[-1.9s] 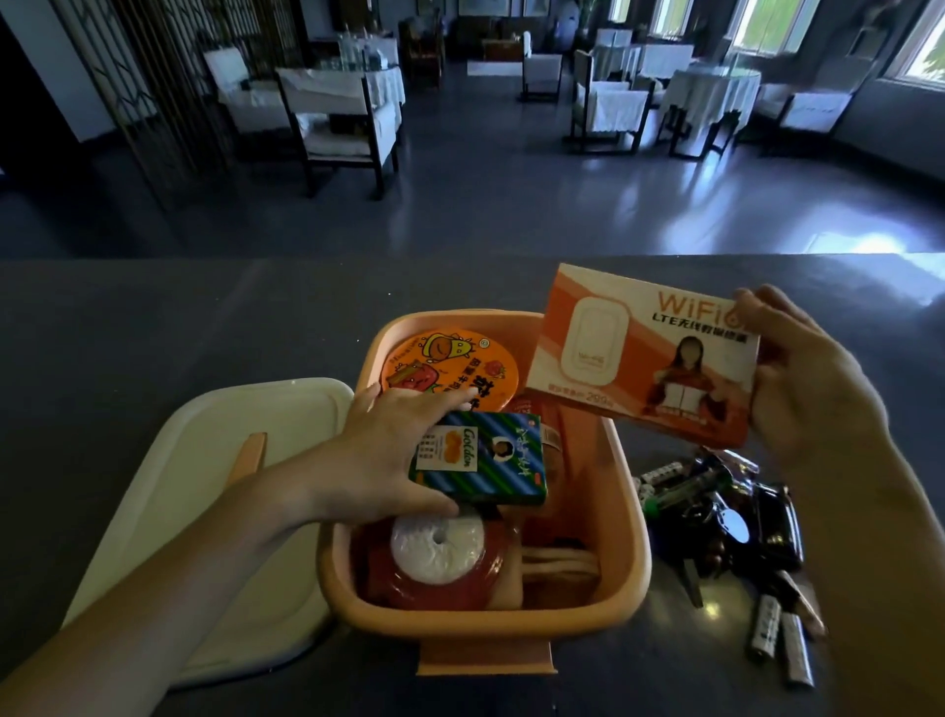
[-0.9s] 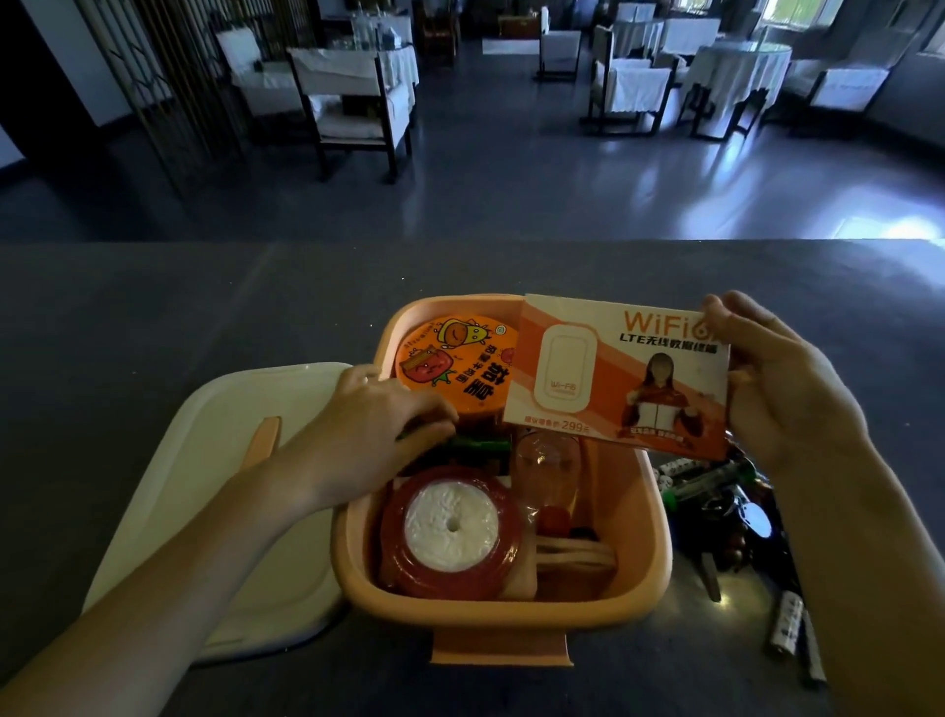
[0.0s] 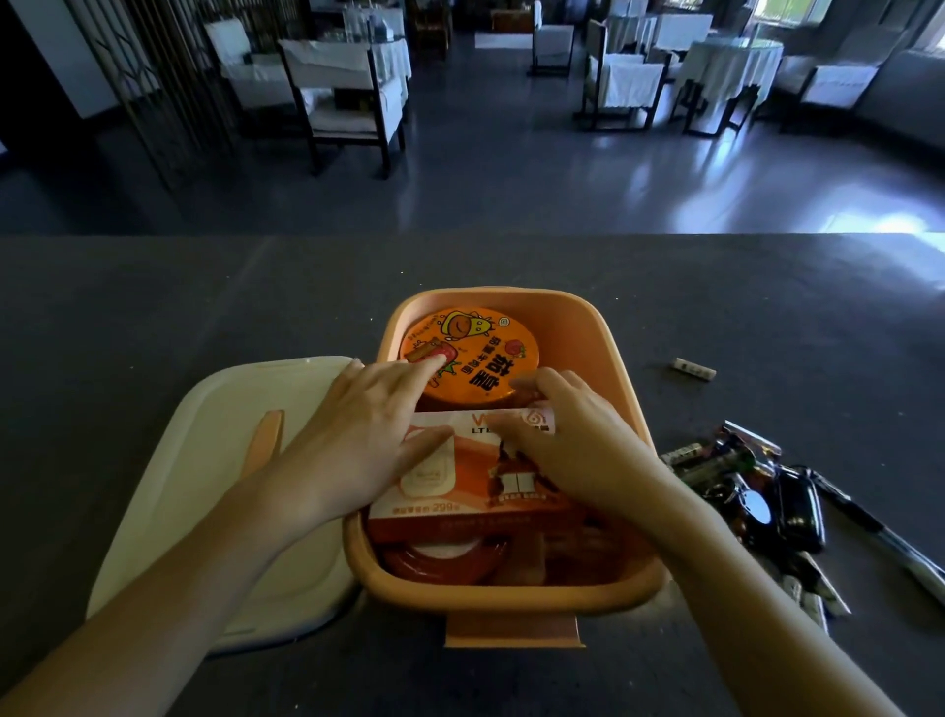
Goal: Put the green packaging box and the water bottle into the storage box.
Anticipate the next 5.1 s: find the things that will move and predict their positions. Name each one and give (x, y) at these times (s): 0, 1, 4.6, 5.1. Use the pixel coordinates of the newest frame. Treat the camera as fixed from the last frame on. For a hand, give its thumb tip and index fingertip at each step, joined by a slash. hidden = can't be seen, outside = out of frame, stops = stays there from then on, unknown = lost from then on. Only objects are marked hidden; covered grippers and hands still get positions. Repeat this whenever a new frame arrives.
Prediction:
orange and white WiFi box: (470, 470) (492, 453) hidden hidden
red ribbon roll with white core: (446, 554) (446, 554) hidden (576, 341)
left hand: (462, 429)/(449, 344) (487, 567)/(550, 500) unknown
right hand: (481, 416)/(500, 370) (559, 422)/(564, 330) unknown

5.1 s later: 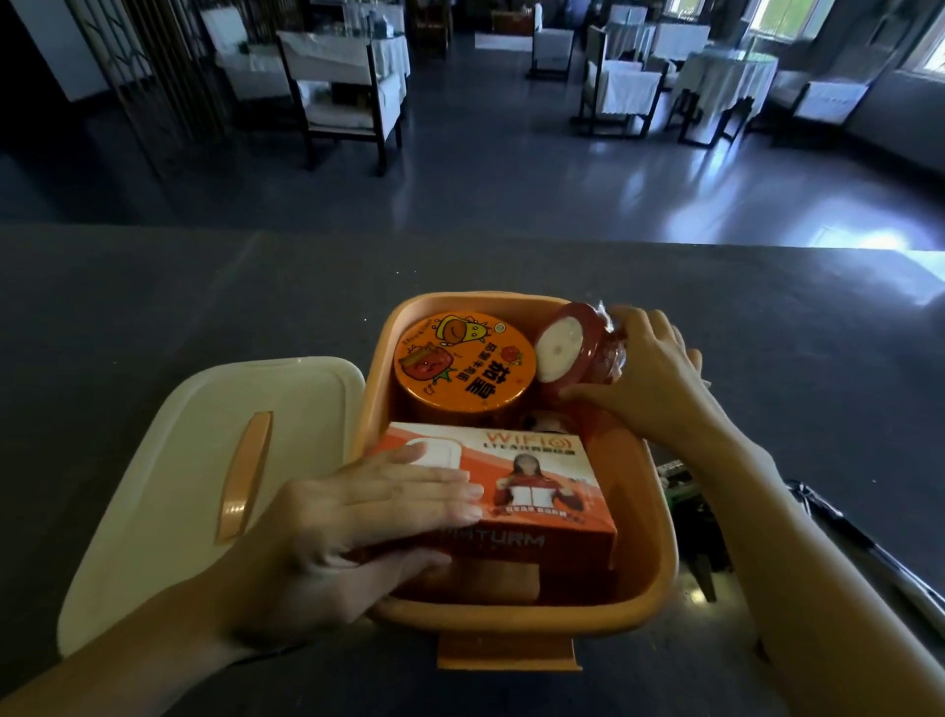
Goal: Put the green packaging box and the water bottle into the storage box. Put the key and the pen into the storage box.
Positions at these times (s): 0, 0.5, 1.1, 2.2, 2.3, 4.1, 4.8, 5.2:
red ribbon roll with white core: (576, 352) (579, 361) (486, 466) (512, 462) stops
bunch of keys with blue fob and strap: (697, 540) (697, 540) (697, 540) (827, 526) (807, 524) (601, 351) (556, 336) (598, 356)
green lighter: hidden (696, 487) hidden hidden hidden (546, 217) (512, 235) (440, 277)
black pen: (864, 544) (864, 544) (864, 544) (864, 544) (864, 544) (634, 353) (590, 456) (590, 456)
right hand: (554, 389)/(601, 309) (573, 377)/(611, 319) (595, 370)/(575, 370) (866, 489)/(859, 431) (868, 506)/(851, 454) (620, 296)/(632, 281) (547, 349)/(530, 288) (587, 327)/(576, 289)

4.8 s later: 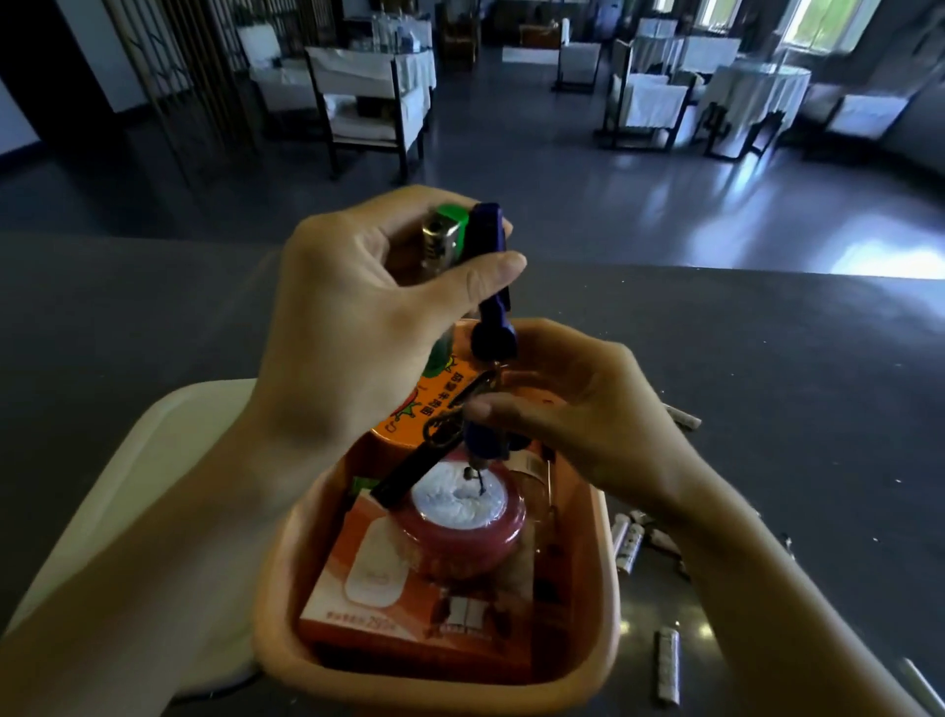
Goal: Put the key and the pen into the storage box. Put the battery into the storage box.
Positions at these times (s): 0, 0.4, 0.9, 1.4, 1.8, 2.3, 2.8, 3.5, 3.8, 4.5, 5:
bunch of keys with blue fob and strap: (481, 392) (555, 400) (529, 416) (524, 413) (526, 402) stops
green lighter: (442, 281) (390, 316) (379, 367) (378, 466) (375, 496) hidden hidden hidden hidden hidden hidden
white AA battery: hidden hidden hidden hidden hidden hidden hidden (734, 637) outside outside outside
white AA battery: (667, 665) (667, 665) (667, 665) (667, 665) (667, 665) (667, 665) (667, 665) (667, 665) (667, 665) (694, 706) (699, 707)
white AA battery: (774, 681) (774, 681) (774, 681) (774, 681) (774, 681) (774, 681) (774, 681) (774, 681) (774, 681) (779, 702) (796, 716)
white AA battery: (921, 686) (921, 686) (921, 686) (921, 686) (921, 686) (921, 686) (921, 686) outside (866, 696) (817, 701) outside
left hand: (520, 252)/(506, 227) (439, 313)/(438, 285) (414, 360)/(422, 355) (380, 438)/(376, 395) (370, 466)/(348, 404) (811, 597)/(783, 514) (728, 584)/(698, 534) (745, 666)/(747, 607) outside/(818, 684) outside/(803, 680) outside/(811, 679)
right hand: (467, 407)/(458, 338) (540, 371)/(529, 331) (531, 410)/(513, 358) (522, 408)/(510, 374) (551, 407)/(538, 373) (817, 525)/(803, 483) (852, 646)/(798, 545) outside/(814, 617) (852, 691)/(829, 660) outside/(772, 659) outside/(787, 707)

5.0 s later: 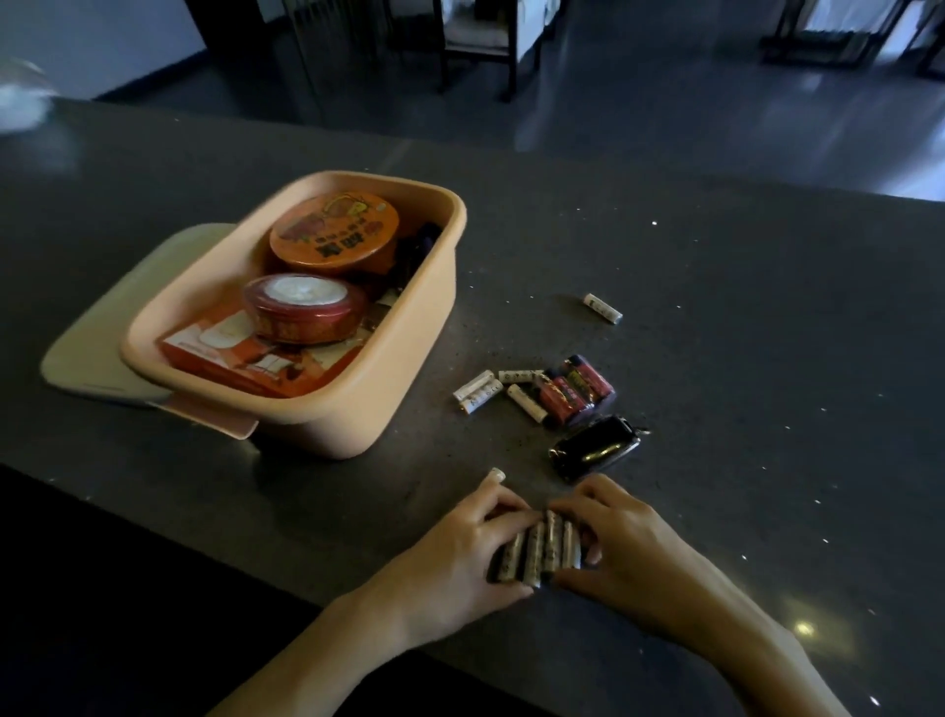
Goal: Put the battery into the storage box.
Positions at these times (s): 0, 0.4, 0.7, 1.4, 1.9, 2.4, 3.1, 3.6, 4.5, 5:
white AA battery: (511, 556) (352, 385) (185, 236) (225, 265) hidden hidden hidden hidden hidden hidden
white AA battery: (533, 554) (437, 407) (273, 275) hidden hidden hidden hidden hidden hidden hidden
white AA battery: (552, 541) (419, 368) (307, 220) (254, 261) hidden hidden hidden hidden hidden hidden
white AA battery: (570, 544) (432, 368) (310, 218) (257, 254) hidden hidden hidden hidden hidden hidden
white AA battery: (493, 478) (493, 478) (493, 478) (493, 478) (493, 478) (493, 478) (437, 428) (452, 429) (461, 399) (467, 400)
white AA battery: (527, 402) (527, 402) (527, 402) (527, 402) (527, 402) (527, 402) (536, 413) (501, 404) (508, 406) (514, 398)
left hand: (540, 585)/(563, 509) (377, 432)/(398, 335) (203, 262)/(238, 215) (188, 257)/(228, 207) (219, 256)/(261, 207) (508, 477)/(540, 399) (459, 445)/(470, 385) (478, 457)/(487, 384) (463, 405)/(488, 342) (486, 409)/(495, 359)
right hand: (540, 574)/(527, 519) (404, 409)/(404, 338) (269, 247)/(305, 190) (222, 275)/(245, 230) (310, 242)/(333, 194) (588, 426)/(587, 382) (524, 422)/(497, 375) (473, 410)/(491, 380) (481, 411)/(480, 363) (488, 409)/(485, 366)

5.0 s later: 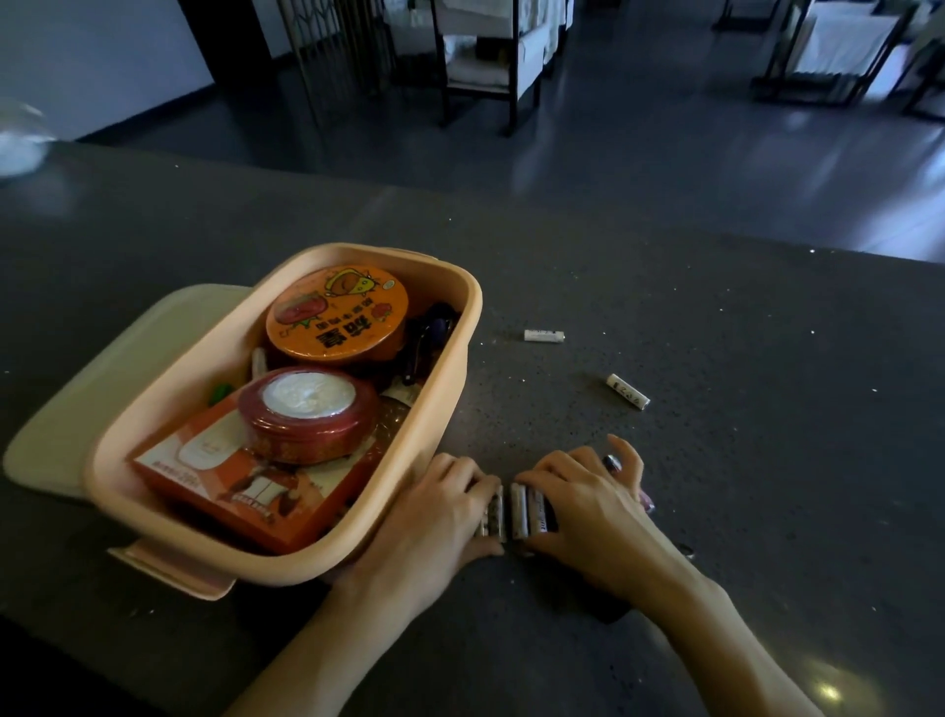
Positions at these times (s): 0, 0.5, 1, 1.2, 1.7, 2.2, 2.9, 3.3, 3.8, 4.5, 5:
white AA battery: (628, 392) (628, 392) (628, 392) (628, 392) (628, 392) (628, 392) (633, 392) (646, 380) (538, 319) (426, 380) (409, 375)
white AA battery: (543, 336) (543, 336) (543, 336) (543, 336) (543, 336) (543, 336) (553, 345) (573, 348) (421, 307) (362, 353) (362, 386)
white AA battery: (484, 514) (292, 366) (232, 351) (228, 360) hidden hidden hidden hidden hidden hidden hidden
white AA battery: (496, 513) (304, 363) (236, 349) (236, 363) hidden hidden hidden hidden hidden hidden hidden
white AA battery: (518, 512) (458, 318) (394, 366) (382, 380) hidden hidden hidden hidden hidden hidden hidden
white AA battery: (537, 510) (473, 319) (403, 363) (392, 375) hidden hidden hidden hidden hidden hidden hidden
left hand: (506, 524)/(515, 462) (327, 427)/(344, 314) (248, 387)/(271, 321) (248, 392)/(272, 330) (417, 379)/(442, 315) (604, 399)/(595, 342) (568, 362)/(559, 314) (592, 374)/(578, 324) (453, 369)/(440, 283) (376, 385)/(406, 323) (531, 542)/(566, 441)
right hand: (508, 524)/(504, 468) (438, 352)/(454, 275) (369, 387)/(390, 320) (371, 382)/(390, 318) (560, 382)/(572, 326) (677, 422)/(678, 382) (614, 403)/(619, 355) (632, 390)/(642, 351) (525, 356)/(529, 283) (378, 379)/(430, 321) (652, 515)/(681, 464)

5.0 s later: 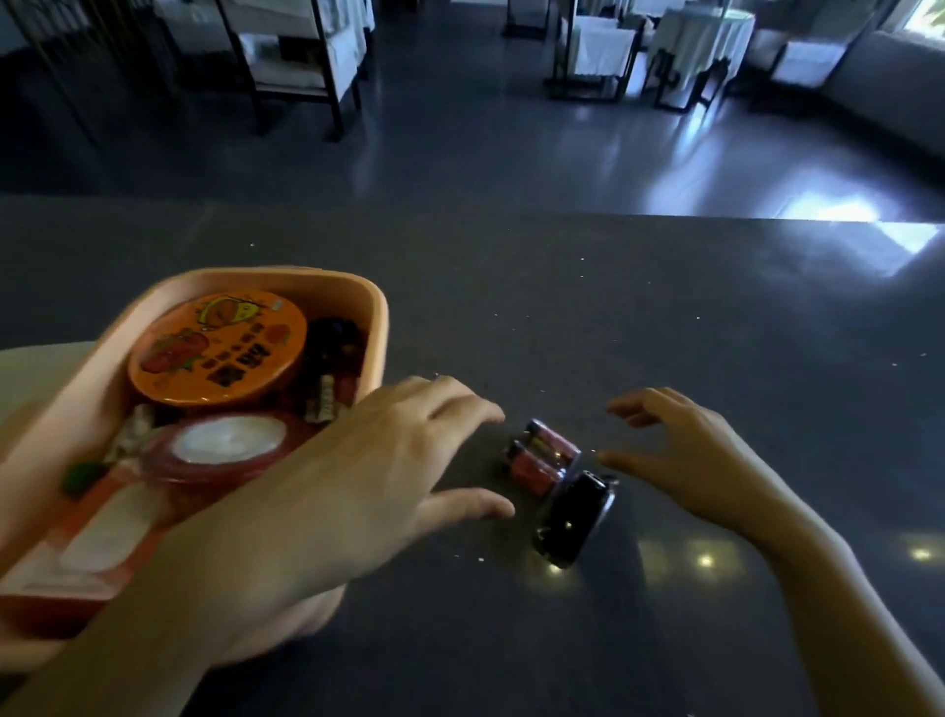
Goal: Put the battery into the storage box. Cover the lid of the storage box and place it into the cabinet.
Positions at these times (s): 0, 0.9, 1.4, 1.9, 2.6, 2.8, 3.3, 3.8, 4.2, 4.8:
red ribbon roll with white core: (227, 451) (227, 451) (227, 451) (227, 451) (227, 451) (227, 451) (204, 452) (212, 453) (198, 456) (198, 456)
two-pack of large red batteries: (540, 457) (524, 457) (525, 434) (78, 401) (99, 432) (92, 435) (103, 441) stops
glossy black car key fob: (574, 517) (582, 492) (643, 425) (317, 378) (307, 395) stops
left hand: (525, 502)/(519, 410) (550, 492)/(510, 406) (561, 487)/(525, 362) (77, 471)/(79, 310) (89, 495)/(118, 350) (76, 475)/(110, 349) (93, 471)/(106, 358) (41, 490)/(65, 379) outside outside
right hand: (589, 456)/(598, 408) (572, 533)/(600, 415) (652, 500)/(657, 333) (263, 456)/(256, 277) (195, 399)/(215, 258) (145, 424)/(187, 293) (98, 482)/(173, 338) (136, 497)/(182, 337) outside outside

